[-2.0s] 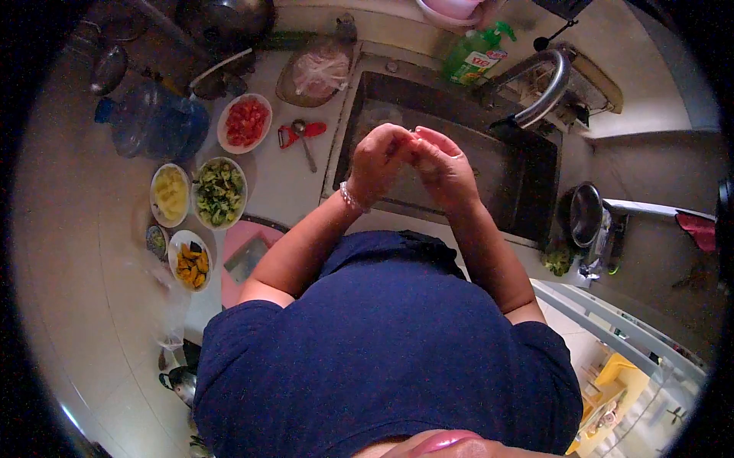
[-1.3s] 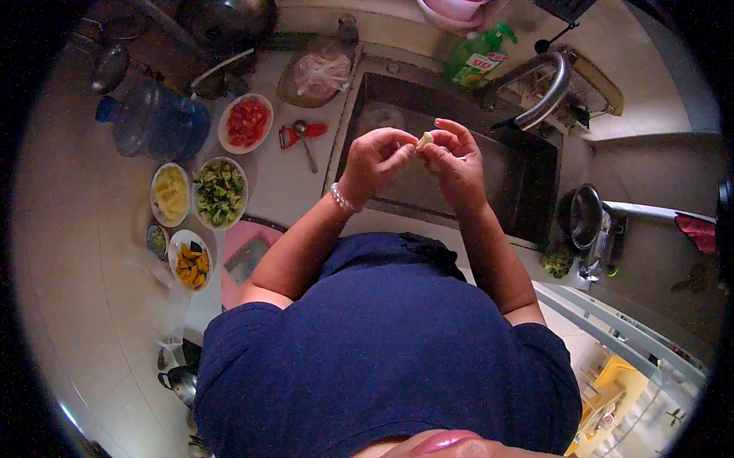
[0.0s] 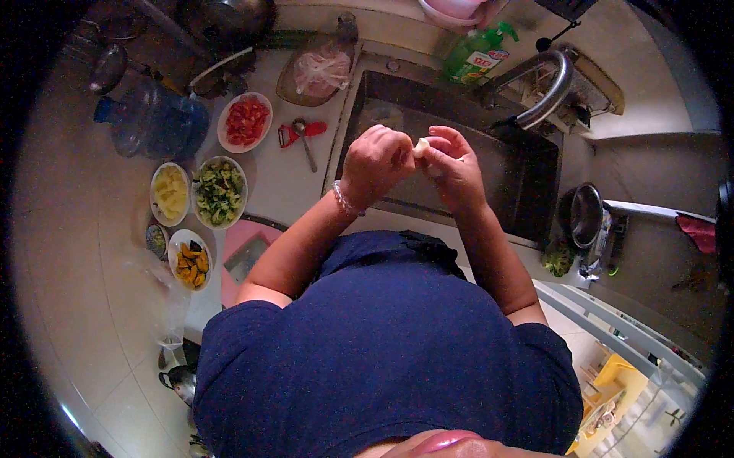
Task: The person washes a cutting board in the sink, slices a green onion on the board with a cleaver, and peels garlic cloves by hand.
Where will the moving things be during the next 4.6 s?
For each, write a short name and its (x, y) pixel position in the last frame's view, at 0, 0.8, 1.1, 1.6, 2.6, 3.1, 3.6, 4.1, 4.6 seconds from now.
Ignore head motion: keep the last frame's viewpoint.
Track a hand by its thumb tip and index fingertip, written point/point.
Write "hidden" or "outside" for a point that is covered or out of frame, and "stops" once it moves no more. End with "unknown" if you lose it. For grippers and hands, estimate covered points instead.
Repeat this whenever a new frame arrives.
garlic clove: (421, 148) (424, 147) (418, 149) (421, 144) (276, 261) (248, 287) (250, 294) hidden hidden
partial garlic bulb with stem: (435, 171) (434, 169) hidden hidden (418, 193) (409, 186) (414, 164) (418, 152) (423, 155)
left hand: (409, 147)/(404, 145) (392, 145)/(395, 136) (396, 149)/(397, 143) (391, 142)/(404, 146) (277, 238)/(274, 236) (250, 282)/(246, 280) (314, 197)/(312, 192) (413, 163)/(412, 146) (409, 159)/(403, 147)
right hand: (429, 148)/(431, 129) (434, 147)/(433, 131) (426, 149)/(428, 134) (427, 140)/(432, 128) (413, 177)/(409, 171) (406, 170)/(404, 164) (424, 160)/(416, 150) (429, 152)/(427, 141) (411, 153)/(411, 141)

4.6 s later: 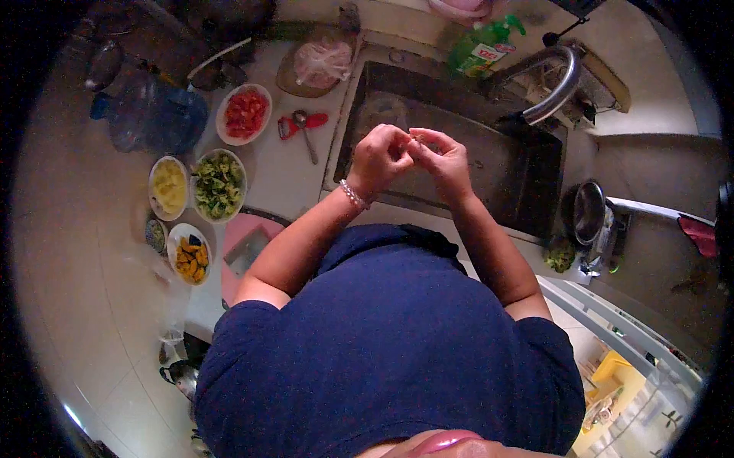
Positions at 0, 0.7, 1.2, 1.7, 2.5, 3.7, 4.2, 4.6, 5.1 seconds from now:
partial garlic bulb with stem: (424, 148) (430, 153) (434, 156) (433, 160) (439, 153) (432, 158) (441, 151) (439, 150) (435, 150)
garlic clove: hidden (401, 137) (406, 144) (402, 153) (426, 132) (404, 144) (422, 131) (410, 136) (405, 137)
left hand: (410, 151)/(404, 139) (387, 132)/(391, 126) (398, 147)/(396, 143) (396, 153)/(394, 149) (381, 141)/(382, 137) (403, 144)/(399, 144) (387, 131)/(391, 131) (403, 135)/(407, 137) (398, 135)/(400, 137)
right hand: (412, 145)/(411, 132) (404, 149)/(403, 133) (406, 151)/(404, 146) (405, 160)/(403, 155) (436, 129)/(424, 126) (406, 150)/(405, 142) (429, 136)/(427, 128) (417, 143)/(418, 132) (411, 142)/(411, 136)

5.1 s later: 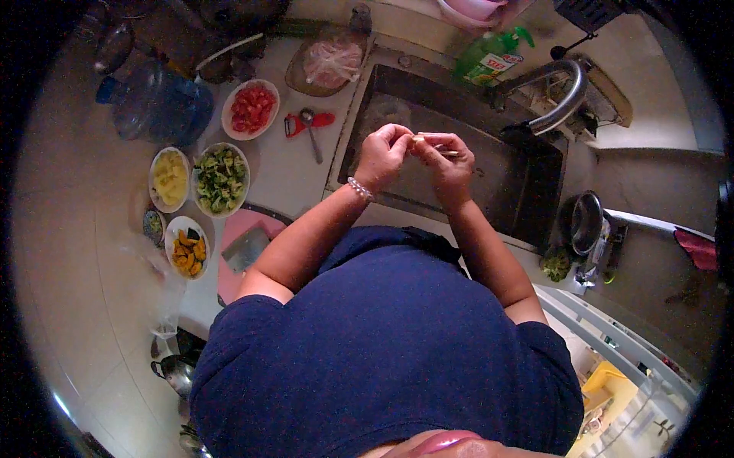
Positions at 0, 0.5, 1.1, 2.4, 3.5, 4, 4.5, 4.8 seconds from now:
garlic clove: (416, 139) (419, 135) (416, 135) (421, 144) (423, 139) (419, 141) (440, 130) (434, 132)
right hand: (423, 144)/(423, 138) (426, 135)/(423, 129) (437, 132)/(427, 126) (422, 149)/(422, 139) (428, 146)/(429, 139) (424, 148)/(422, 139) (447, 132)/(439, 120) (446, 135)/(440, 122)

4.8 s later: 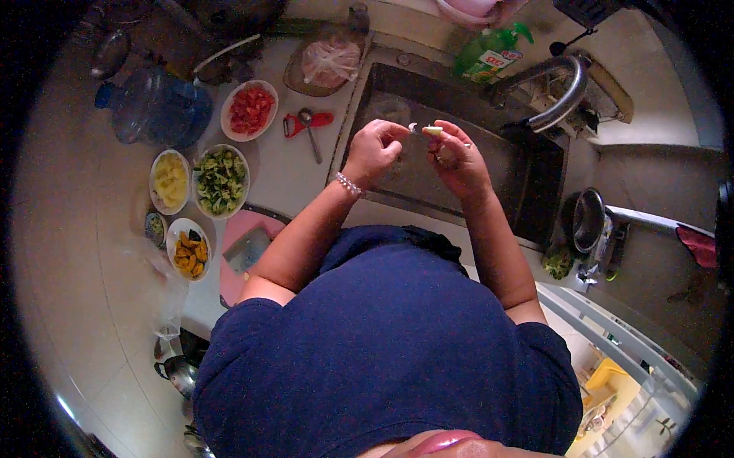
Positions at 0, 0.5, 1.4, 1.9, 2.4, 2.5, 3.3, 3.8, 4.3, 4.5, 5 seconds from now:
garlic clove: (432, 131) (422, 138) (423, 138) (426, 142) (424, 145) (425, 145) (420, 143) (423, 141) (431, 143) (434, 142) hidden
left hand: (399, 136)/(403, 129) (416, 139)/(413, 138) (419, 144)/(417, 139) (410, 137)/(414, 134) (406, 136)/(408, 131) (405, 136)/(410, 128) (417, 140)/(411, 139) (419, 148)/(415, 141) (416, 153)/(411, 146) (409, 150)/(411, 136) (411, 168)/(413, 159)
right hand: (445, 134)/(438, 120) (428, 144)/(426, 135) (426, 143)/(427, 135) (432, 143)/(430, 133) (431, 146)/(427, 136) (434, 145)/(430, 136) (425, 146)/(424, 140) (428, 147)/(428, 141) (439, 141)/(435, 135) (443, 139)/(440, 134) (413, 164)/(414, 159)

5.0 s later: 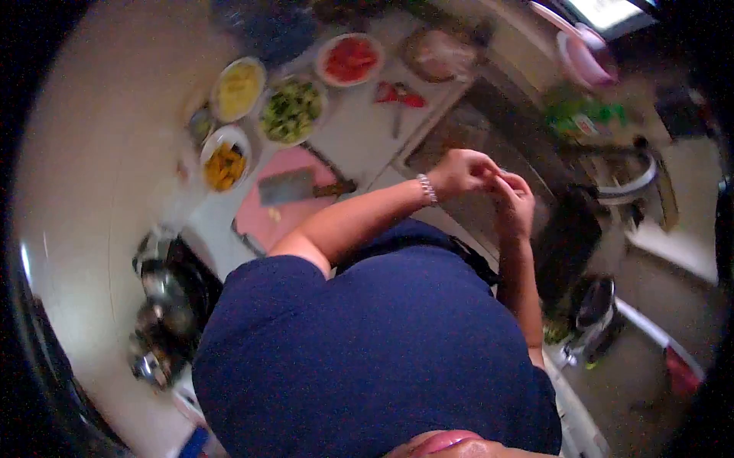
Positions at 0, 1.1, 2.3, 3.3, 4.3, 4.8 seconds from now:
partial garlic bulb with stem: hidden (490, 192) (521, 177) hidden (526, 174) (529, 188)
left hand: (492, 181)/(496, 174) (279, 212)/(278, 208) (514, 173)/(515, 165) (499, 172)/(500, 169) (498, 164)/(501, 161) (499, 163)/(500, 159)
right hand: (495, 179)/(496, 174) (494, 179)/(486, 173) (514, 184)/(523, 167) (499, 181)/(510, 168) (532, 173)/(526, 164) (513, 180)/(514, 162)

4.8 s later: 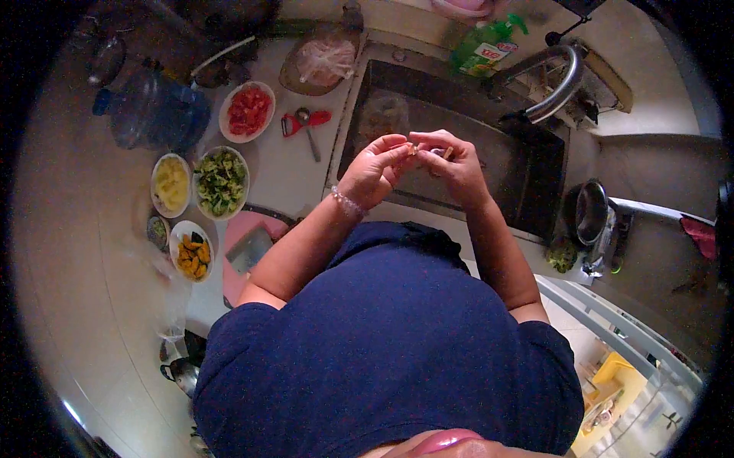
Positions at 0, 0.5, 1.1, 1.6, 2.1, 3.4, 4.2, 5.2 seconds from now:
garlic clove: (413, 149) (416, 146) (413, 150) (418, 148) (426, 136) (434, 134) (419, 135) (431, 134)
left hand: (401, 145)/(404, 139) (412, 152)/(411, 148) (410, 150)/(406, 148) (410, 147)/(408, 144) (409, 137)/(410, 134) (387, 129)/(395, 127) (409, 136)/(410, 132) (390, 128)/(394, 128)
right hand: (420, 155)/(414, 137) (422, 150)/(422, 148) (417, 155)/(419, 151) (430, 140)/(423, 140) (434, 136)/(428, 130) (440, 137)/(434, 132) (427, 138)/(422, 134) (439, 134)/(429, 133)

